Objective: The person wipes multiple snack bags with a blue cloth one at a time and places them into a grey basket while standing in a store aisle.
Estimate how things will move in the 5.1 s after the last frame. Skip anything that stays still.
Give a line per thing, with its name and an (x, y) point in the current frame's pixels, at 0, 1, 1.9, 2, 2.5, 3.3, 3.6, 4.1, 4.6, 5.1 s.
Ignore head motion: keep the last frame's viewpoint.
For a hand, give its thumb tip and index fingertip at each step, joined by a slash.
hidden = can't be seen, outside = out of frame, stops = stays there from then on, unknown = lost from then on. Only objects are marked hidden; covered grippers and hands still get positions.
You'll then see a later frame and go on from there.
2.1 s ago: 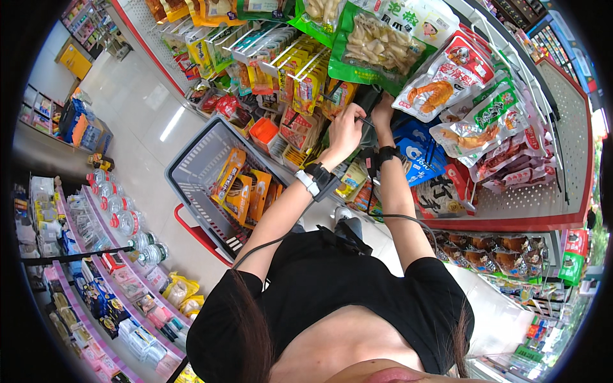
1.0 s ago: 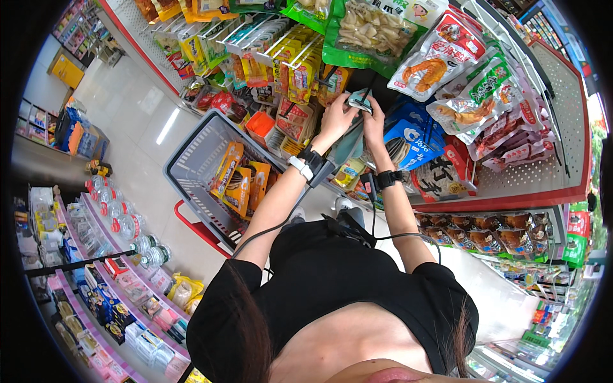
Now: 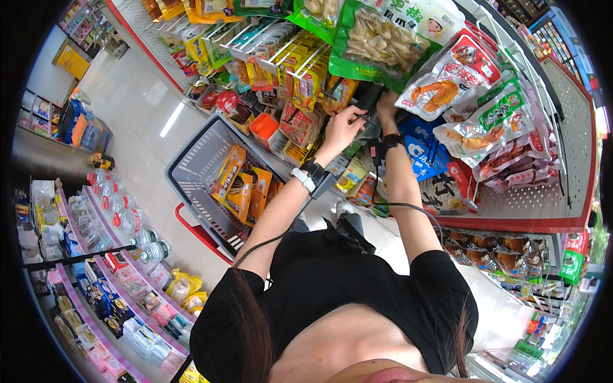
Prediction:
teal-blue cloth: (370, 110) (364, 130) (377, 113) (377, 112) (376, 113) (371, 122) (361, 145) (318, 191) (300, 169) (318, 177)
left hand: (363, 121)/(363, 114) (366, 115)/(367, 124) (366, 116)/(369, 115) (365, 116)/(369, 115) (368, 115)/(370, 114) (366, 115)/(369, 113) (359, 145)/(351, 126) (319, 182)/(315, 152) (275, 164)/(276, 157) (238, 185)/(230, 178)
right hand: (380, 92)/(383, 88) (379, 123)/(376, 107) (392, 87)/(396, 83) (391, 89)/(396, 85) (387, 90)/(392, 85) (380, 114)/(383, 100) (374, 141)/(369, 139) (318, 184)/(315, 159) (315, 179)/(322, 171) (320, 171)/(318, 169)

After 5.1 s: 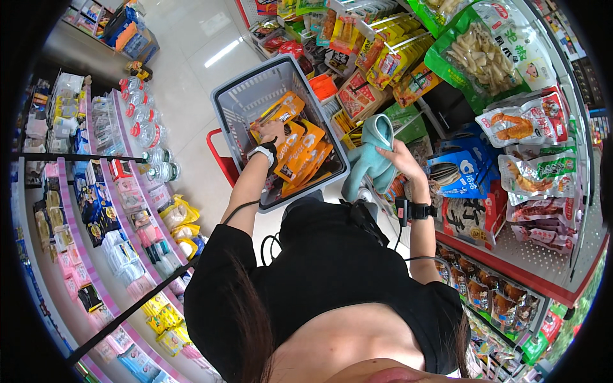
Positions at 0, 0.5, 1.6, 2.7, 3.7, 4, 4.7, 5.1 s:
teal-blue cloth: (372, 153) (375, 140) (342, 124) (359, 136) (362, 132) (382, 116) (345, 129) (349, 128)
yellow sunflower seed bag: (279, 113) (274, 107) (348, 75) (311, 99) (326, 109) (337, 120) (338, 103) (327, 115)
left hand: (280, 133)/(274, 123) (273, 123)/(272, 117) (318, 127)/(332, 122) (276, 110)/(304, 99) (292, 117)/(318, 110) (309, 126)/(334, 122) (318, 126)/(336, 119) (323, 127)/(340, 124)
right hand: (376, 148)/(374, 146) (385, 142)/(381, 141) (316, 155)/(320, 138) (351, 155)/(348, 138) (345, 149)/(345, 133) (368, 118)/(371, 111) (330, 148)/(332, 130) (335, 147)/(336, 133)

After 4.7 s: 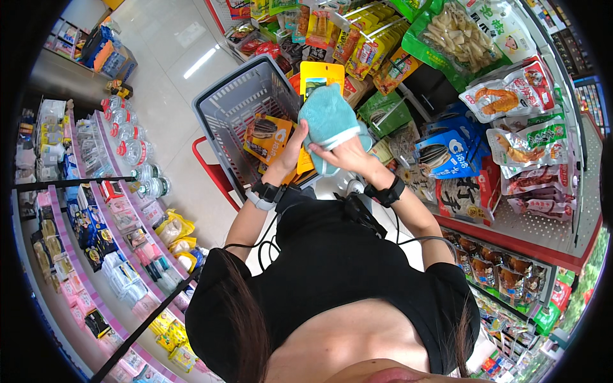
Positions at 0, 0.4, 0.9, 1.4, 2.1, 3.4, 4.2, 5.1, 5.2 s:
teal-blue cloth: (329, 121) (333, 119) (325, 120) (346, 118) (361, 133) (335, 107) (332, 114) (337, 116) (347, 109)
yellow sunflower seed bag: (320, 96) (310, 109) (319, 143) (317, 129) (314, 110) (306, 94) (316, 92) (313, 100) (314, 110)
left hand: (302, 120)/(319, 113) (307, 121)/(324, 117) (310, 130)/(324, 125) (311, 127)/(325, 123) (291, 103)/(279, 96) (287, 112)/(306, 100) (304, 113)/(312, 107) (305, 117)/(315, 110) (297, 117)/(307, 108)
right hand: (316, 142)/(316, 123) (321, 140)/(321, 126) (316, 143)/(314, 127) (331, 129)/(334, 119) (349, 116)/(354, 114) (322, 135)/(324, 114) (326, 131)/(322, 118) (322, 135)/(324, 119) (330, 124)/(333, 113)

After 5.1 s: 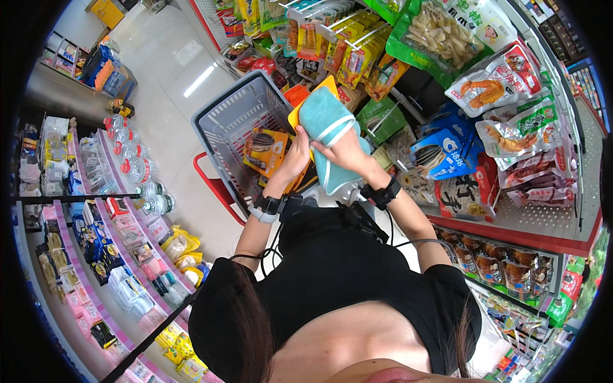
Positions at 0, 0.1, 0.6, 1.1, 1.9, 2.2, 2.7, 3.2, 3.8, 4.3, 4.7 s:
teal-blue cloth: (329, 124) (337, 117) (341, 111) (336, 126) (311, 126) (304, 130) (342, 121) (312, 101) (336, 132) (335, 132) (333, 128)
yellow sunflower seed bag: (305, 110) (307, 120) (308, 123) (299, 114) (278, 100) (268, 102) (277, 101) (286, 119) (281, 111) stops
left hand: (297, 127)/(307, 120) (290, 127)/(300, 119) (321, 138)/(320, 121) (293, 122)/(298, 112) (280, 130)/(299, 126) (265, 122)/(293, 113) (292, 129)/(294, 117) (307, 145)/(308, 134) (290, 132)/(296, 123) (294, 131)/(294, 122) (291, 128)/(297, 121)
right hand: (314, 143)/(316, 128) (322, 132)/(325, 121) (326, 127)/(327, 119) (322, 140)/(327, 132) (307, 147)/(296, 131) (310, 158)/(296, 144) (346, 133)/(336, 121) (309, 130)/(306, 114) (332, 150)/(325, 135) (331, 139)/(324, 130) (326, 139)/(319, 127)

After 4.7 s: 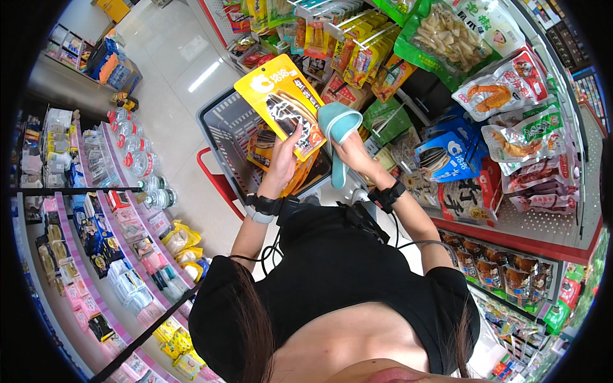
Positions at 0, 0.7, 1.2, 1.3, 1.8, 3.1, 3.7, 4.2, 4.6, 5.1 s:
teal-blue cloth: (339, 127) (341, 125) (348, 118) (345, 118) (336, 127) (329, 136) (344, 135) (363, 137) (361, 119) (384, 148)
yellow sunflower seed bag: (284, 107) (284, 106) (294, 110) (296, 112) (280, 98) (283, 101) (286, 101) (293, 106) (325, 129) (349, 134)
left hand: (298, 126)/(303, 119) (295, 114)/(302, 110) (299, 119)/(309, 113) (298, 119)/(310, 113) (292, 109)/(299, 101) (293, 117)/(302, 111) (298, 124)/(303, 117) (305, 132)/(308, 126) (320, 158)/(321, 145) (329, 154)/(329, 139)
right hand: (332, 138)/(325, 125) (341, 141)/(328, 127) (331, 138)/(328, 125) (330, 134)/(327, 124) (331, 144)/(326, 136) (329, 155)/(319, 145) (347, 146)/(335, 135) (360, 142)/(361, 132) (351, 126)/(353, 112) (395, 119)/(393, 115)

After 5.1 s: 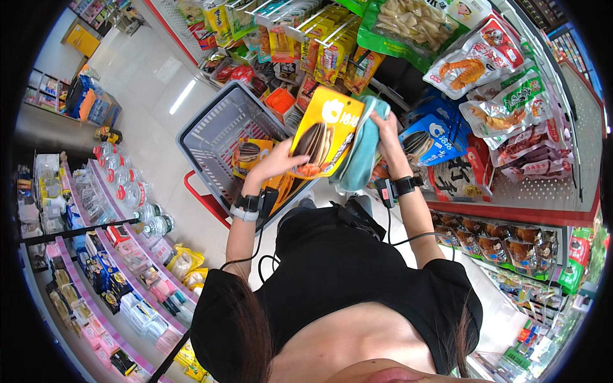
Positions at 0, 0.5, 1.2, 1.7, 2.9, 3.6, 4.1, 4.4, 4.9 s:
teal-blue cloth: (364, 142) (394, 137) (389, 119) (367, 136) (298, 139) (283, 132) (298, 148) (322, 147) (315, 151)
yellow sunflower seed bag: (326, 134) (366, 111) (385, 85) stops
yellow sunflower seed bag: (251, 158) (251, 158) (251, 158) (251, 158) (246, 160) (251, 142) (284, 170) (293, 166) (288, 170)
left hand: (309, 158)/(307, 142) (350, 117)/(344, 89) (365, 120)/(365, 105) (335, 137)/(337, 130) (268, 160)/(271, 149) (255, 136)/(252, 128) (272, 151)/(293, 150) (282, 164)/(298, 156) (285, 172)/(298, 161)
right hand: (370, 111)/(368, 107) (411, 108)/(409, 105) (413, 94)/(418, 91) (379, 117)/(383, 116) (298, 160)/(297, 142) (299, 125)/(289, 134) (313, 177)/(293, 165) (311, 162)/(307, 137) (311, 169)/(303, 142)

